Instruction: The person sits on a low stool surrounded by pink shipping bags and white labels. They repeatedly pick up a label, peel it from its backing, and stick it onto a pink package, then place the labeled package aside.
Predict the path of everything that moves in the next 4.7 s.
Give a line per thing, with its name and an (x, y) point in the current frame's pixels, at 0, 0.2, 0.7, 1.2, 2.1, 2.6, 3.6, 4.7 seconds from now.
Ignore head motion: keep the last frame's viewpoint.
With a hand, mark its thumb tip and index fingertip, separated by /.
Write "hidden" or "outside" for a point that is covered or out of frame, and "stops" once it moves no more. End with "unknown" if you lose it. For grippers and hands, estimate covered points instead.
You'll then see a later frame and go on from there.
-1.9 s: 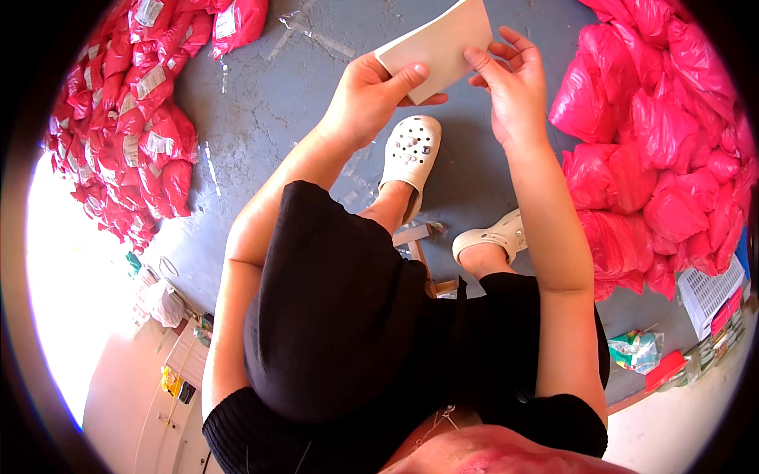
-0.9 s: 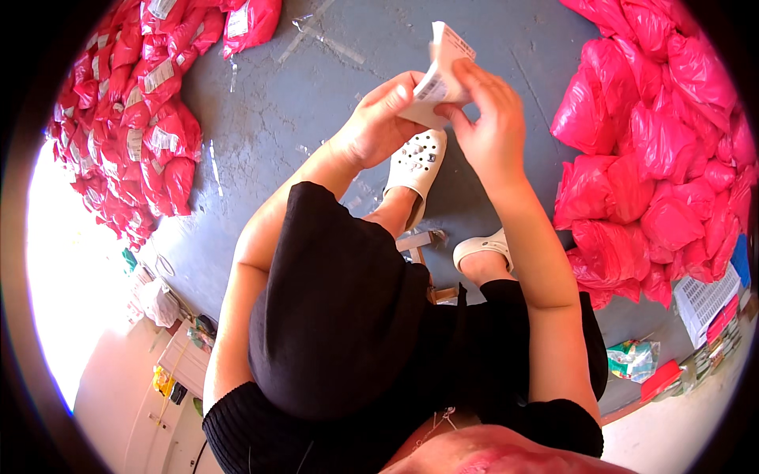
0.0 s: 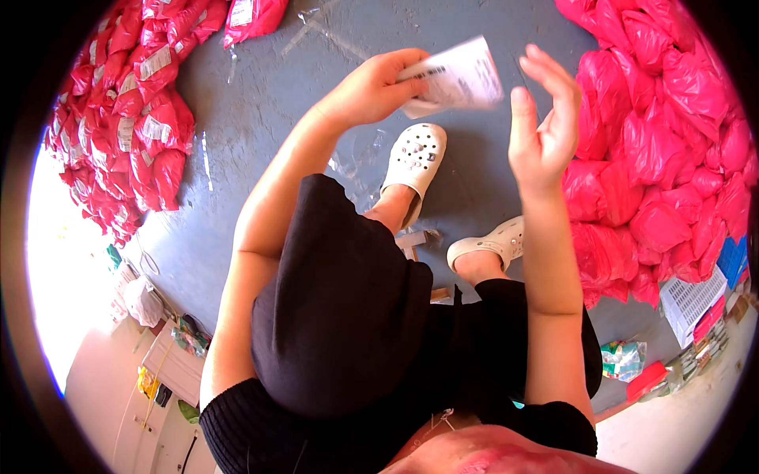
stack of folded shipping labels: (455, 78) (456, 116) (472, 129) (454, 173) hidden hidden hidden hidden
strip of labels on backing paper: hidden hidden (454, 65) (481, 136) (483, 147) (482, 153) (471, 139) (493, 158)
large pink shipping bag: (599, 101) (599, 101) (599, 101) (599, 101) (510, 45) (380, 54) stops
pink shipping bag: hidden hidden hidden hidden (611, 83) (596, 71) (531, 79) (474, 41)
left hand: (423, 85)/(433, 69) (428, 114)/(441, 97) (443, 93)/(447, 81) (467, 136)/(464, 137) (452, 166)/(465, 159) (450, 174)/(464, 170) (443, 163)/(457, 157) (462, 181)/(476, 173)
right hand: (502, 90)/(523, 63) (466, 128)/(470, 109) (479, 127)/(476, 124) (476, 182)/(483, 172) (542, 103)/(560, 62) (597, 93)/(603, 87) (507, 109)/(510, 90) (641, 200)/(647, 200)

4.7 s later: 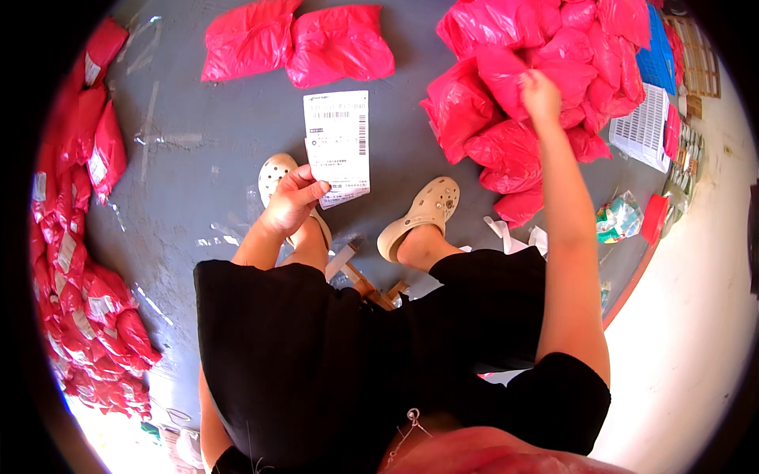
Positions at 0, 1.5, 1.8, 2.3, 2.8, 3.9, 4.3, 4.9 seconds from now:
strip of labels on backing paper: (338, 145) (324, 134) (324, 161) (330, 185) (330, 187) (311, 124) (317, 155) (315, 159)
small pink shipping bag: (504, 78) (306, 49) stops
white shipping label: hidden (321, 101) (330, 148) (408, 21) (348, 32) stops
white shipping label: hidden hidden hidden hidden hidden (313, 103) (311, 118) (344, 44)
left hand: (324, 184)/(333, 169) (326, 158)/(336, 150) (332, 165)/(336, 172) (320, 197)/(322, 203) (326, 197)/(331, 200) (291, 124)/(295, 110) (323, 154)/(331, 154) (306, 181)/(317, 176)
right hand: (522, 74)/(528, 69) (332, 148)/(328, 137) (337, 151)/(338, 150) (444, 3)/(439, 5) (350, 64)/(355, 59) (328, 118)/(345, 84) (315, 142)/(311, 128) outside/(354, 1)

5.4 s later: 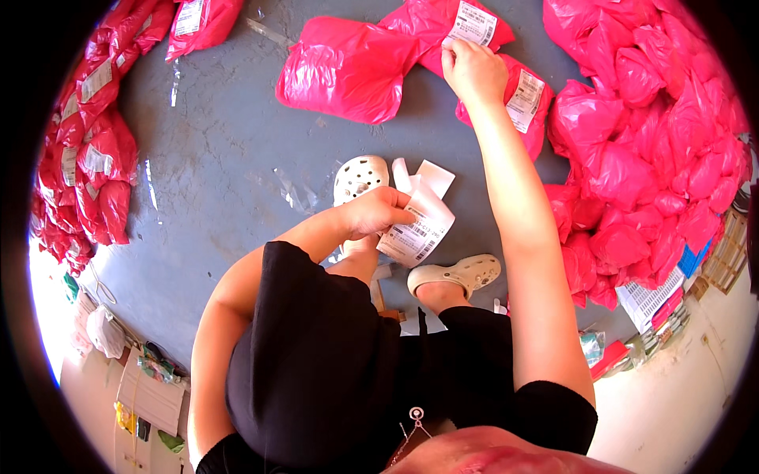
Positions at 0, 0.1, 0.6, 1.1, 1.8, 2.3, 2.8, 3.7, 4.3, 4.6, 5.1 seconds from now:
strip of labels on backing paper: (416, 220) (416, 218) (408, 215) (436, 160) (442, 175) (424, 224) (416, 237) (414, 241) (415, 216) (421, 222) (433, 223)
large pink shipping bag: (344, 71) (344, 71) (344, 71) (344, 71) (344, 71) (344, 71) (344, 71) (219, 39) (227, 33) stops
pink shipping bag: (448, 31) (448, 31) (448, 31) (448, 31) (448, 31) (448, 31) (448, 31) (448, 31) outside outside hidden
small pink shipping bag: (516, 104) (516, 104) (516, 104) (516, 104) (516, 104) (516, 104) (516, 104) (516, 104) (516, 104) (527, 99) outside
pink shipping bag: hidden hidden hidden hidden hidden hidden hidden hidden hidden (563, 214) (547, 218)
white shipping label: (524, 101) (524, 101) (524, 101) (524, 101) (524, 101) (524, 101) (524, 101) (524, 101) (524, 101) (535, 86) outside
white shipping label: hidden hidden hidden (442, 139) (445, 148) (492, 12) (340, 62) hidden hidden hidden hidden
left hand: (413, 220)/(420, 220) (409, 224)/(418, 222) (397, 222)/(407, 218) (424, 126)/(434, 113) (444, 203)/(443, 204) (410, 238)/(417, 238) (409, 240)/(418, 238) (413, 240)/(423, 238) (410, 231)/(419, 229) (414, 233)/(424, 232) (426, 225)/(435, 224)
right hand: (444, 47)/(453, 50) (443, 56)/(451, 56) (421, 13)/outside (450, 175)/(484, 134) (456, 188)/(459, 183) (499, 26)/(501, 27) (335, 109)/(347, 107) (233, 81)/(237, 43) (387, 25)/outside (478, 84)/(489, 62) (551, 202)/(574, 218)

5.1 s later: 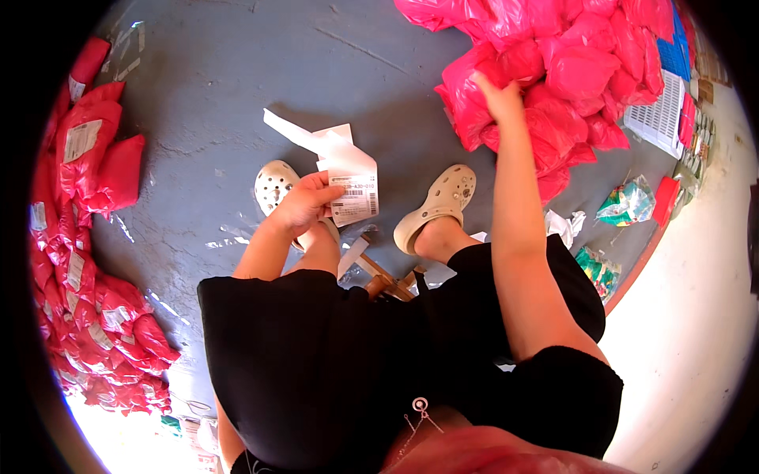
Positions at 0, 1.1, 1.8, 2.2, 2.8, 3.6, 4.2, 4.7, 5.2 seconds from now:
strip of labels on backing paper: (350, 180) (323, 192) (304, 185) (320, 176) (317, 179) (263, 175) (234, 217) (268, 198) (337, 234)
pink shipping bag: (472, 92) (248, 41) stops
pink shipping bag with tape band: hidden outside (383, 42) (348, 44) stops
pink shipping bag: hidden hidden (497, 5) (497, 5) outside hidden hidden hidden hidden
flat pink shipping bag: hidden hidden hidden (459, 72) (459, 72) (467, 99) (459, 108) (377, 116) (377, 116)
pink shipping bag: hidden hidden hidden hidden hidden hidden (499, 154) (499, 130) (232, 76)
left hand: (343, 187)/(355, 179) (309, 219)/(321, 207) (287, 209)/(299, 197) (307, 192)/(319, 180) (303, 205)/(314, 193) (245, 199)/(255, 177) (200, 226)/(201, 200) (248, 210)/(258, 187) (332, 244)/(341, 238)
right hand: (466, 75)/(508, 73) (345, 47)/(351, 6) (408, 101)/(415, 89) (336, 60)/(347, 18) outside (446, 123)/(475, 91) (506, 105)/(498, 86) (525, 137)/(519, 120) (293, 44)/(271, 52)

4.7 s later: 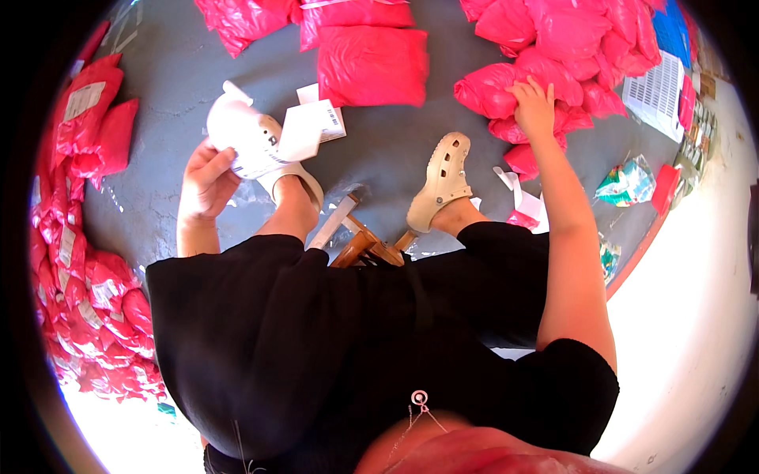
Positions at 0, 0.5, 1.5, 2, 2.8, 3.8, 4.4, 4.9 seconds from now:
strip of labels on backing paper: (249, 140) (326, 177) (282, 58) (283, 125) (307, 134) (297, 137) (284, 63) (309, 57)
pink shipping bag: (492, 90) (234, 1) (240, 6) stops
white shipping label: hidden hidden (275, 43) (266, 99) (165, 8) (176, 55) (184, 80) (184, 80)
white shipping label: hidden hidden hidden hidden hidden hidden (262, 52) (290, 34)
left hand: (228, 152)/(240, 129) (313, 189)/(323, 185) (265, 107)/(277, 88) (277, 125)/(282, 135) (288, 174)/(305, 165) (271, 166)/(289, 157) (233, 62)/(241, 46) (310, 80)/(322, 78)
right hand: (520, 100)/(513, 83) outside (266, 59)/(280, 19) (270, 108)/(266, 103) (150, 18)/(155, 15) (176, 106)/(149, 86) (305, 72)/(311, 41) (310, 62)/(306, 51)

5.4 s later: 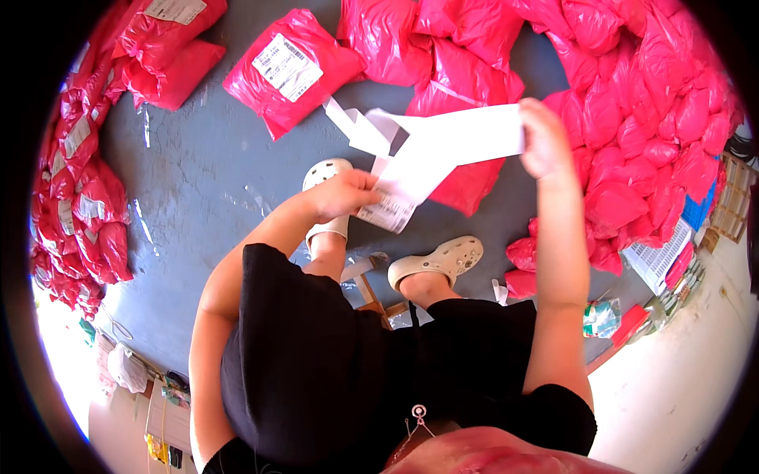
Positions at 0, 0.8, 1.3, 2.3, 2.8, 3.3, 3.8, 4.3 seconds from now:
strip of labels on backing paper: (401, 178) (396, 171) (406, 165) (397, 164) (407, 211) (383, 174) stops
pink shipping bag: (291, 71) (291, 71) (291, 71) (291, 71) (291, 71) (272, 70) (224, 101) (224, 101)
pink shipping bag: (384, 38) (384, 38) (384, 38) (384, 38) (384, 38) (384, 38) (374, 41) (361, 39)
white shipping label: (287, 66) (287, 66) (287, 66) (287, 66) (287, 66) (262, 60) (219, 103) (219, 103)
white shipping label: (477, 133) (485, 13) (482, 27) stops
white shipping label: hidden hidden hidden (403, 186) (478, 141) outside outside outside
left hand: (381, 199)/(391, 199) (366, 211)/(375, 214) (380, 191)/(392, 187) (404, 200)/(408, 196) (370, 252)/(383, 249) (309, 98)/(323, 66) (338, 50)/(326, 49) (328, 54)/(318, 65)
right hand: (518, 108)/(518, 113) (501, 16)/(505, 15) (472, 1)/outside (416, 190)/(422, 184) (526, 111)/(521, 114) outside outside outside

